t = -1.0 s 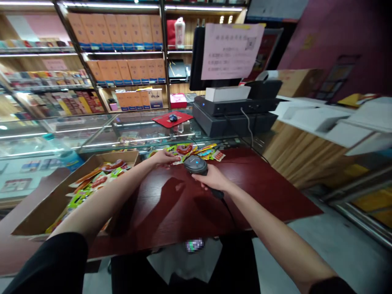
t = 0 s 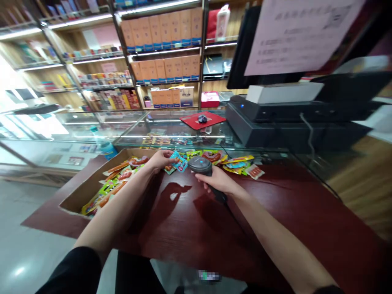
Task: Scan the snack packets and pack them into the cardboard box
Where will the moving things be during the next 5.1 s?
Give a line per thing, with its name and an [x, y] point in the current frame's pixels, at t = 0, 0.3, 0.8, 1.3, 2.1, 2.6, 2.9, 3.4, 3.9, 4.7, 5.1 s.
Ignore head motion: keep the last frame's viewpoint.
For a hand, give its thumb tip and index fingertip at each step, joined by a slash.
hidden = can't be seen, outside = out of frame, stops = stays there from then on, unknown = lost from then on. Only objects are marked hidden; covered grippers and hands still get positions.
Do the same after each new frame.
handheld barcode scanner: [200, 165] [195, 164] [196, 168] [197, 169] [204, 165] [212, 161] [201, 169] [195, 171] [196, 171] [194, 174] [189, 177]
small blue snack packet: [178, 162] [171, 159] [174, 161] [156, 155] [133, 165] stops
small yellow snack packet: hidden hidden hidden [175, 157] [175, 157] [177, 157] [179, 163] [174, 165] [174, 167] [151, 160] [112, 183]
left hand: [181, 163]/[177, 157] [172, 159]/[167, 155] [173, 163]/[169, 158] [155, 155]/[151, 152] [174, 160]/[174, 157] [180, 170]/[178, 165] [181, 170]/[179, 167] [175, 165]/[170, 162] [176, 165]/[171, 163] [153, 159]/[147, 158] [105, 162]/[102, 164]
right hand: [195, 175]/[200, 179] [192, 176]/[194, 173] [193, 180]/[194, 178] [193, 182]/[197, 182] [200, 177]/[204, 179] [208, 173]/[211, 174] [199, 180]/[203, 181] [191, 183]/[195, 186] [192, 182]/[195, 185] [189, 185]/[195, 187] [185, 190]/[192, 190]

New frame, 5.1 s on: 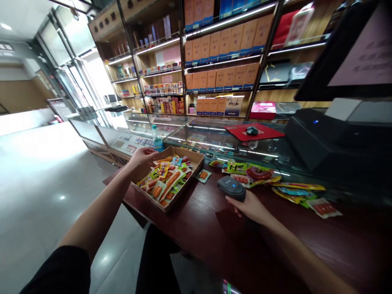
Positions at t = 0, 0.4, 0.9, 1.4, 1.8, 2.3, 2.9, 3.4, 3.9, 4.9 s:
handheld barcode scanner: [232, 187] [239, 185] [269, 181] [273, 179] [246, 183] [232, 191] [229, 192] [225, 194] [243, 186] [260, 182]
green snack packet: [236, 167] [236, 167] [236, 167] [238, 167] [218, 173] [204, 177] [198, 174] [162, 171] hidden hidden
yellow sausage snack packet: [241, 178] [241, 178] [241, 178] [241, 178] [241, 178] [241, 178] [241, 178] [241, 178] [239, 181] [235, 187]
left hand: [162, 153]/[158, 154] [198, 159]/[193, 161] [236, 169]/[229, 165] [239, 170]/[233, 169] [220, 174]/[212, 169] [204, 179]/[198, 171] [196, 175]/[191, 169] [163, 156]/[160, 155] [209, 166]/[204, 165] [231, 191]/[233, 187]
right hand: [225, 198]/[232, 201] [233, 195]/[238, 198] [263, 191]/[266, 195] [266, 190]/[271, 197] [240, 194]/[244, 199] [227, 203]/[229, 203] [225, 205]/[227, 203] [222, 206]/[224, 205] [238, 199]/[240, 197] [254, 192]/[258, 195]

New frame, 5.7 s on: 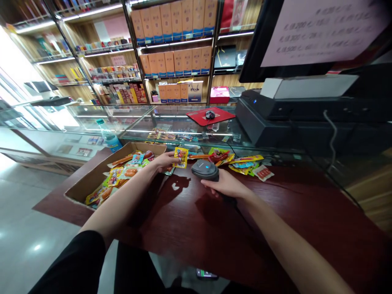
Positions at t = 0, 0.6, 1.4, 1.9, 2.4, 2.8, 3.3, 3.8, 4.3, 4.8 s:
handheld barcode scanner: [205, 170] [205, 170] [200, 173] [197, 176] [213, 166] [217, 164] [209, 172] [204, 174] [206, 169] [206, 170]
yellow sausage snack packet: [181, 158] [183, 162] [162, 152] [128, 173] hidden hidden hidden hidden hidden hidden
small blue snack packet: [191, 154] [191, 154] [191, 154] [191, 154] [191, 154] [191, 155] [186, 160] [183, 161] [184, 164] [184, 166]
left hand: [184, 162]/[183, 157] [186, 162]/[179, 158] [165, 150]/[160, 149] [135, 142]/[132, 144] [190, 160]/[186, 153] [188, 160]/[186, 156] [183, 161]/[181, 158] [185, 161]/[183, 160] [185, 164]/[180, 162] [186, 165]/[179, 163]
right hand: [201, 182]/[208, 184] [201, 181]/[206, 183] [196, 185]/[202, 188] [193, 188]/[200, 190] [209, 177]/[215, 180] [213, 176]/[217, 177] [205, 183]/[211, 184] [201, 186]/[206, 185] [201, 180]/[207, 184] [202, 180]/[206, 183]

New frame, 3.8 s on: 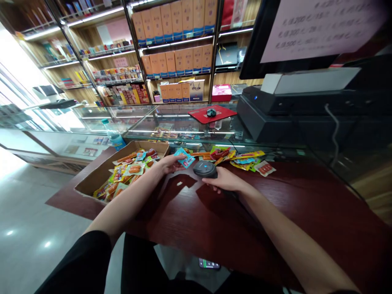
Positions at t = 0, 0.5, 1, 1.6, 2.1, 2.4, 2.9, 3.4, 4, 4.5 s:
handheld barcode scanner: [205, 169] [207, 165] [207, 165] [201, 170] [201, 169] [208, 164] [213, 160] [212, 161] [206, 167] [203, 169]
small blue snack packet: [184, 158] [186, 161] [186, 162] [149, 150] hidden hidden hidden hidden hidden hidden
green snack packet: [183, 150] [183, 150] [183, 150] [183, 150] [183, 150] [183, 150] [188, 151] [188, 153] [184, 167] [185, 166]
left hand: [187, 158]/[185, 157] [187, 160]/[182, 158] [187, 162]/[181, 159] [151, 146]/[147, 146] [152, 141]/[149, 145] [183, 146]/[178, 148] [192, 146]/[191, 149] [191, 153]/[186, 151] [183, 162]/[185, 160] [183, 164]/[184, 160]
right hand: [202, 180]/[207, 180] [202, 175]/[208, 179] [203, 175]/[208, 178] [197, 180]/[203, 183] [197, 180]/[203, 182] [203, 175]/[209, 177] [209, 170]/[213, 172] [207, 172]/[211, 171] [201, 177]/[206, 179] [198, 180]/[204, 181]

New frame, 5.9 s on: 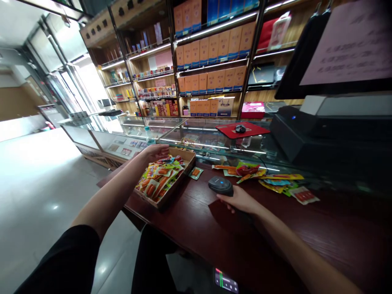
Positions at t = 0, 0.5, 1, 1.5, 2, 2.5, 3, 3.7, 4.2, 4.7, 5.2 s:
handheld barcode scanner: [220, 186] [231, 179] [235, 177] [235, 177] [233, 178] [233, 178] [231, 179] [224, 183] [259, 173] [268, 174] [248, 179]
green snack packet: [195, 173] [195, 173] [202, 171] [208, 174] [211, 172] [213, 170] [208, 164] [175, 165] hidden hidden hidden
red sausage snack packet: [247, 169] [247, 169] [247, 169] [247, 169] [247, 169] [247, 169] [247, 169] [247, 169] [247, 169] [241, 171] [223, 181]
left hand: [169, 146]/[168, 147] [213, 170]/[210, 167] [203, 178]/[202, 173] [210, 176]/[209, 170] [214, 170]/[210, 168] [213, 170]/[211, 167] [209, 164]/[206, 161] [179, 152]/[177, 151] [237, 167]/[232, 164] [241, 178]/[240, 173] [216, 178]/[213, 174]
right hand: [216, 195]/[221, 197] [225, 189]/[231, 191] [230, 186]/[235, 190] [230, 186]/[235, 190] [228, 188]/[232, 191] [228, 189]/[232, 191] [225, 189]/[231, 192] [219, 193]/[224, 196] [252, 180]/[256, 185] [258, 181]/[263, 187] [242, 186]/[245, 187]

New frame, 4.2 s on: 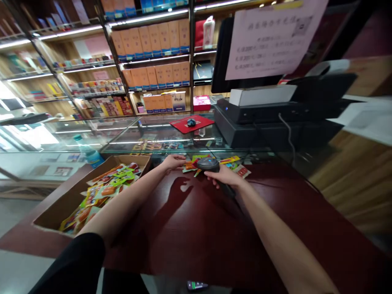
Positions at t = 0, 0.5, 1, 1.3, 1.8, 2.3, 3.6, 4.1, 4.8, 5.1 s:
handheld barcode scanner: [208, 164] [214, 163] [201, 172] [200, 173] [199, 173] [198, 172] [193, 170] [187, 175] [195, 169] [206, 162]
red sausage snack packet: [192, 165] [197, 163] [180, 180] [183, 179] [182, 185] [170, 173] [169, 168] [122, 164] hidden hidden
left hand: [190, 162]/[186, 160] [196, 171]/[196, 166] [175, 177]/[172, 174] [178, 181]/[178, 175] [184, 185]/[188, 178] [173, 170]/[169, 166] [172, 167]/[172, 162] [131, 161]/[130, 155] [155, 164]/[155, 159] [180, 163]/[179, 159]
right hand: [203, 173]/[207, 176] [208, 172]/[213, 175] [197, 181]/[200, 180] [196, 182]/[199, 181] [195, 182]/[200, 183] [193, 181]/[197, 183] [187, 180]/[193, 185] [181, 186]/[187, 189] [189, 178]/[195, 182] [199, 171]/[202, 174]

